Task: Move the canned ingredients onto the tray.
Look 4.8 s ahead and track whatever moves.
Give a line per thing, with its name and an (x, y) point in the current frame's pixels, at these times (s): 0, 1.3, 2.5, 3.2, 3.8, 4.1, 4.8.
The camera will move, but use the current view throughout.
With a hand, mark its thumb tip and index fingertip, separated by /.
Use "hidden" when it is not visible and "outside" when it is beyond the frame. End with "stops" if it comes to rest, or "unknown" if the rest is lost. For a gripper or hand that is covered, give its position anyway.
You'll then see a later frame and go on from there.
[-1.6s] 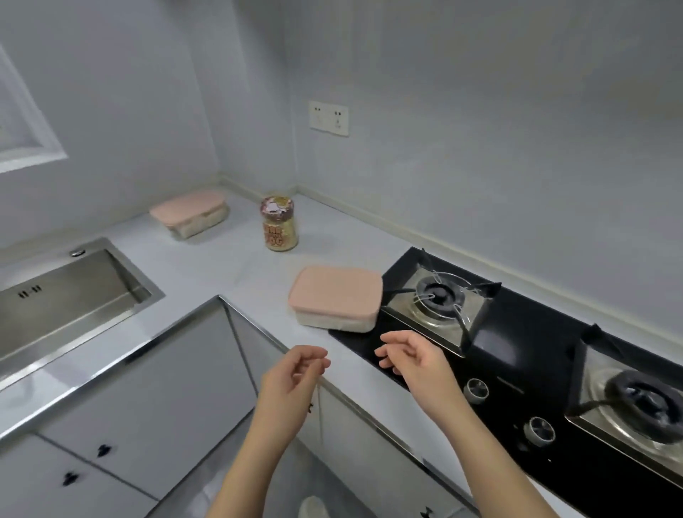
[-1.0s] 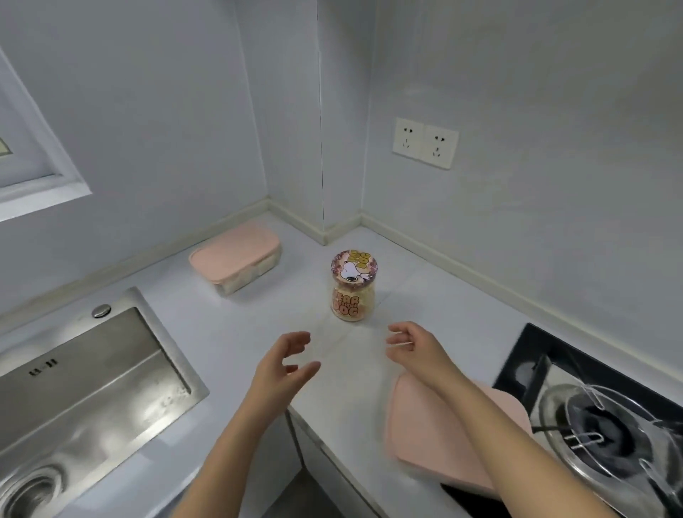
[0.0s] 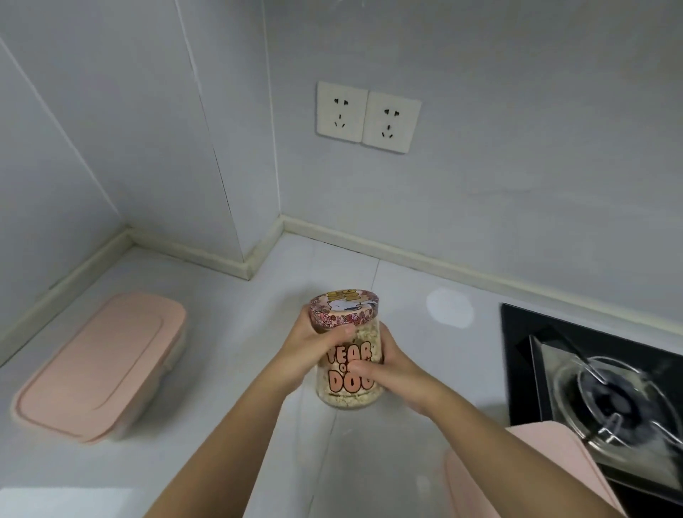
oat jar with Snoopy lid: (348, 350) outside outside outside outside outside outside
left hand: (359, 332)/(337, 302) outside outside outside outside outside outside
right hand: (346, 369)/(355, 324) outside outside outside outside outside outside

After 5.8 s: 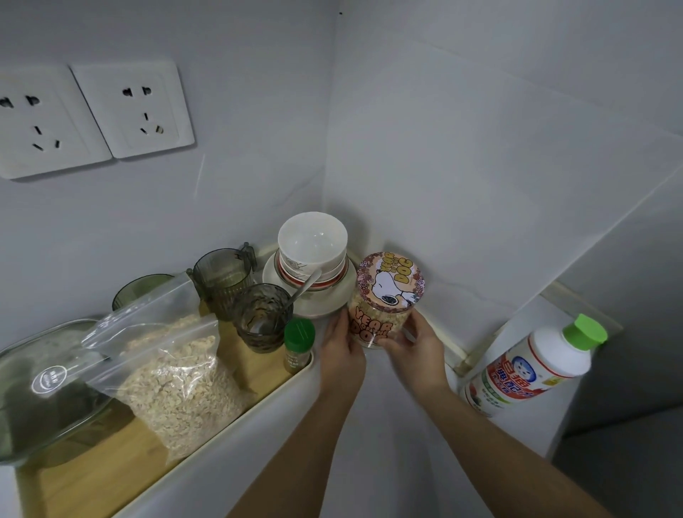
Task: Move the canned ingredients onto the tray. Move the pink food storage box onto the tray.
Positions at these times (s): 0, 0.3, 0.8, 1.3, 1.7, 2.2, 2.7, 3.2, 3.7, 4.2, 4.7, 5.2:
white bottle with green cap: (529, 367) (529, 367) (529, 367) (527, 368) (486, 350) (477, 337) stops
left hand: (350, 344)/(347, 303) (350, 347)/(351, 309) (310, 440)/(311, 407) (246, 439)/(257, 405) (241, 453)/(251, 428) (237, 459)/(251, 433) (261, 455)/(258, 399) outside unknown
right hand: (379, 345)/(392, 309) (378, 344)/(391, 311) (402, 398)/(415, 393) (469, 396)/(513, 384) (435, 383)/(462, 370) (428, 376)/(458, 364) (411, 411)/(463, 394) outside unknown

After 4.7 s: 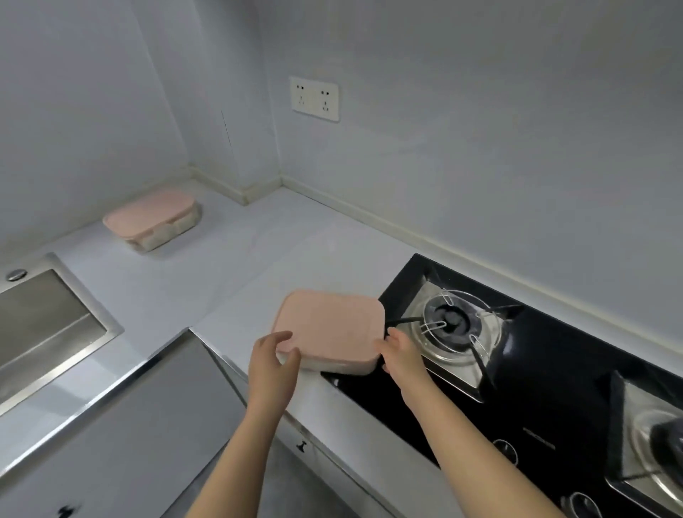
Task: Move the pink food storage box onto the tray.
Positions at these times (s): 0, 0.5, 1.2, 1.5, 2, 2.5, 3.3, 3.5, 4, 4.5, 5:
pink-lidded food storage box: (330, 331) (302, 308) (294, 301) (307, 295) (364, 372) outside outside outside outside outside outside
left hand: (293, 346)/(293, 331) (248, 287)/(253, 288) (250, 262)/(260, 261) (256, 251)/(267, 252) (304, 326)/(315, 320) (455, 468)/(468, 452) outside outside outside outside outside
right hand: (375, 343)/(372, 332) (321, 323)/(314, 313) (308, 301)/(324, 298) (336, 300)/(342, 290) (408, 413)/(419, 392) outside outside outside outside outside outside

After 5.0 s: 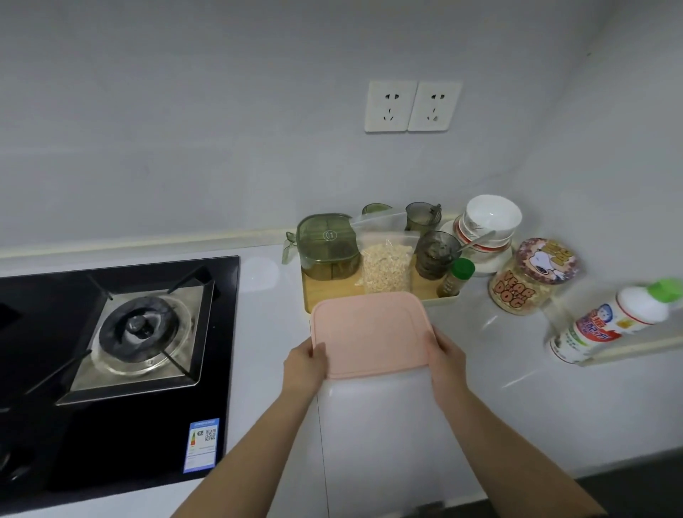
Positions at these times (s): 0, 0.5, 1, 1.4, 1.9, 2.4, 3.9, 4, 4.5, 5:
left hand: (317, 343)/(324, 345) (308, 344)/(301, 338) outside outside outside outside outside outside outside outside
right hand: (426, 333)/(425, 325) (415, 336)/(423, 320) (114, 483)/(91, 474) outside outside outside outside outside outside outside

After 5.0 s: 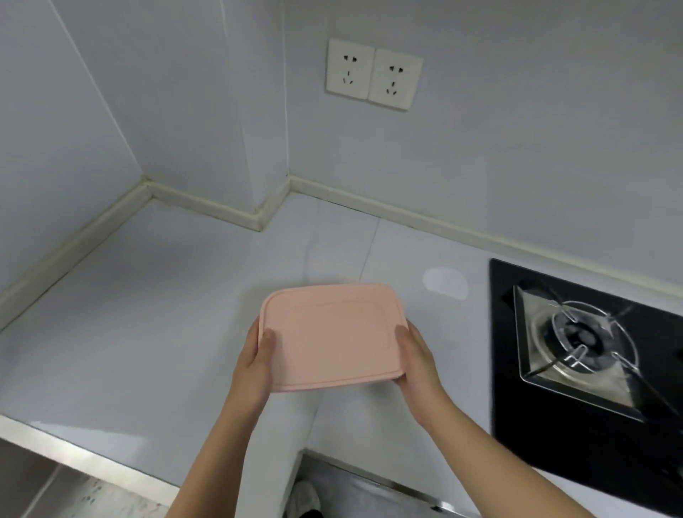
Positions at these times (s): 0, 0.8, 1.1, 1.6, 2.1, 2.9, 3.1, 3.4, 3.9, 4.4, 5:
pink-lidded food storage box: (333, 336) outside outside outside outside outside outside outside outside outside outside
left hand: (270, 328)/(271, 309) outside/(576, 492) outside outside outside outside outside outside outside outside outside
right hand: (397, 327)/(388, 312) outside outside outside outside outside outside outside outside outside outside

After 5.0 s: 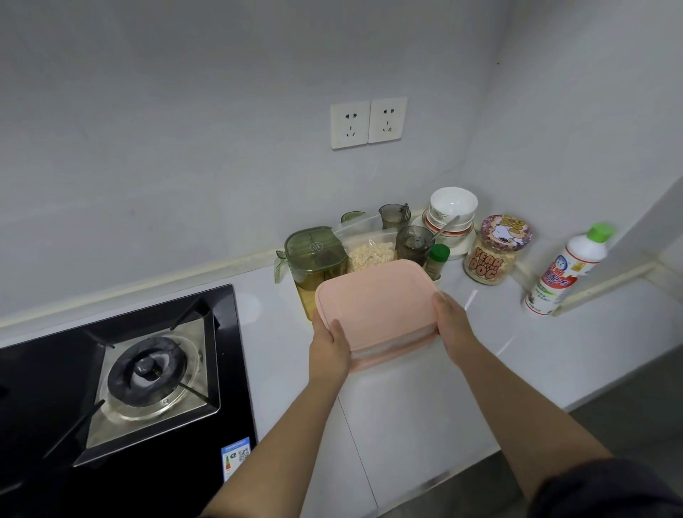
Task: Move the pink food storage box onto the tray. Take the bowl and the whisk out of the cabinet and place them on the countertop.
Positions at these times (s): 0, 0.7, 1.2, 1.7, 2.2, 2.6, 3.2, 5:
pink-lidded food storage box: (378, 308) (380, 377) (380, 377) hidden hidden hidden hidden hidden
left hand: (333, 318)/(320, 304) (345, 324)/(331, 282) unknown
right hand: (439, 293)/(427, 292) (473, 292)/(476, 278) unknown

